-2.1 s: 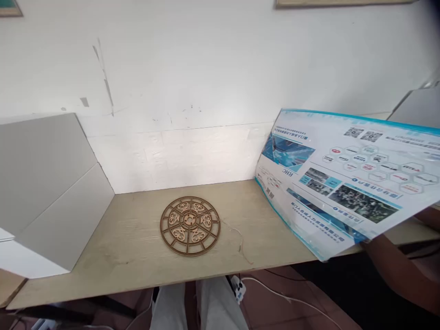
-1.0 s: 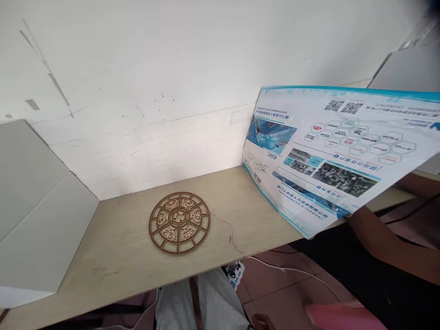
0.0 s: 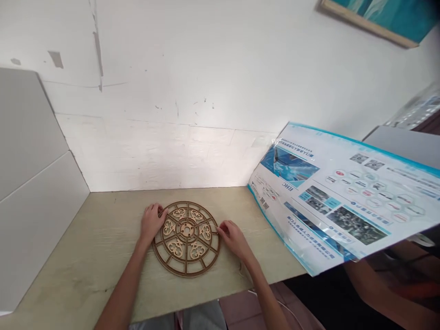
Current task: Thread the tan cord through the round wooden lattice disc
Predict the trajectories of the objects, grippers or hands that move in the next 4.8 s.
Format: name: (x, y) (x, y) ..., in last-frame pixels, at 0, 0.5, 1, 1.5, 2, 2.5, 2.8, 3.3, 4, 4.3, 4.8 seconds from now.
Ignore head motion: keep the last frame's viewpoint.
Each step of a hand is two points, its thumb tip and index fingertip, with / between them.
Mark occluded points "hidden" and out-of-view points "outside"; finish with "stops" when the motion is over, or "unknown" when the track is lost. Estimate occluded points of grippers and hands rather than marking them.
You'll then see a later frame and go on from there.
tan cord: (240, 263) (241, 268) (213, 271) (207, 271) (210, 274) (209, 276) (209, 276) (208, 275) (208, 269) (207, 269) (189, 269)
right hand: (219, 226)/(220, 231) (223, 227)/(226, 236) (202, 232)/(202, 237) (205, 229)/(203, 232) (203, 234)/(202, 238) (203, 235)/(203, 241) (201, 235)/(200, 239) (201, 235)/(198, 240) (209, 240)/(209, 243) (205, 239)/(205, 244) (189, 236)/(191, 242)

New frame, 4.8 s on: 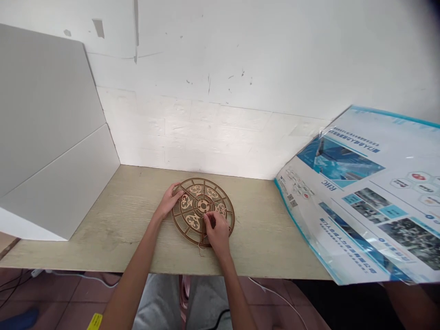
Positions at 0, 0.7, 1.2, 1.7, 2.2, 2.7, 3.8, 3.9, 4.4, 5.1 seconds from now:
right hand: (205, 214)/(206, 219) (204, 217)/(204, 221) (203, 216)/(204, 222) (216, 223)/(216, 225) (223, 226)/(223, 239) (223, 211)/(221, 210) (222, 210)/(221, 208) (223, 210)/(222, 208) (225, 209)/(223, 213) (223, 210)/(222, 213)

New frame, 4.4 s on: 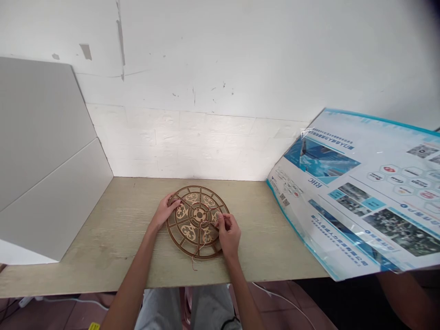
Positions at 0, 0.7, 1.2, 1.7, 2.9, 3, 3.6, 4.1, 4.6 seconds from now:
tan cord: (199, 247) (199, 247) (198, 248) (198, 249) (212, 252) stops
right hand: (220, 214)/(219, 219) (218, 215)/(217, 218) (225, 214)/(225, 214) (201, 225)/(200, 225) (217, 219)/(215, 224) (217, 218)/(216, 219) (213, 210)/(213, 212) (212, 212)/(211, 213) (211, 213)/(211, 216)

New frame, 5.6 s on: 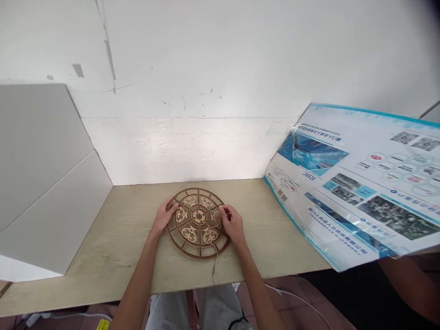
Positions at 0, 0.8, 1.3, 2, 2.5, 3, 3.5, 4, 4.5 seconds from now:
tan cord: (217, 250) (218, 249) (215, 252) (214, 252) (214, 253) (214, 255) (214, 257) stops
right hand: (220, 208)/(219, 212) (219, 214)/(219, 218) (214, 218)/(213, 222) (211, 220)/(211, 225) (211, 218)/(212, 222) (211, 225)/(215, 232) (206, 224)/(209, 228) (202, 225)/(203, 222) (203, 228)/(202, 223)

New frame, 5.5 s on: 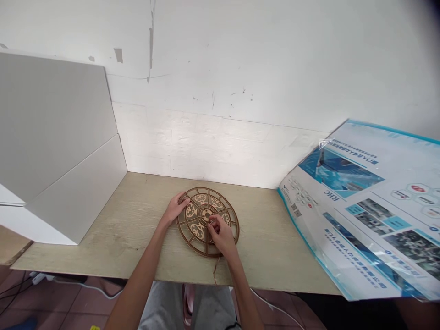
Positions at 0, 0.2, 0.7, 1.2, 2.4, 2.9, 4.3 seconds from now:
right hand: (209, 224)/(208, 221) (209, 223)/(209, 220) (215, 226)/(215, 230) (212, 225)/(211, 229) (209, 226)/(210, 231) (209, 226)/(210, 231) (213, 227)/(210, 223)

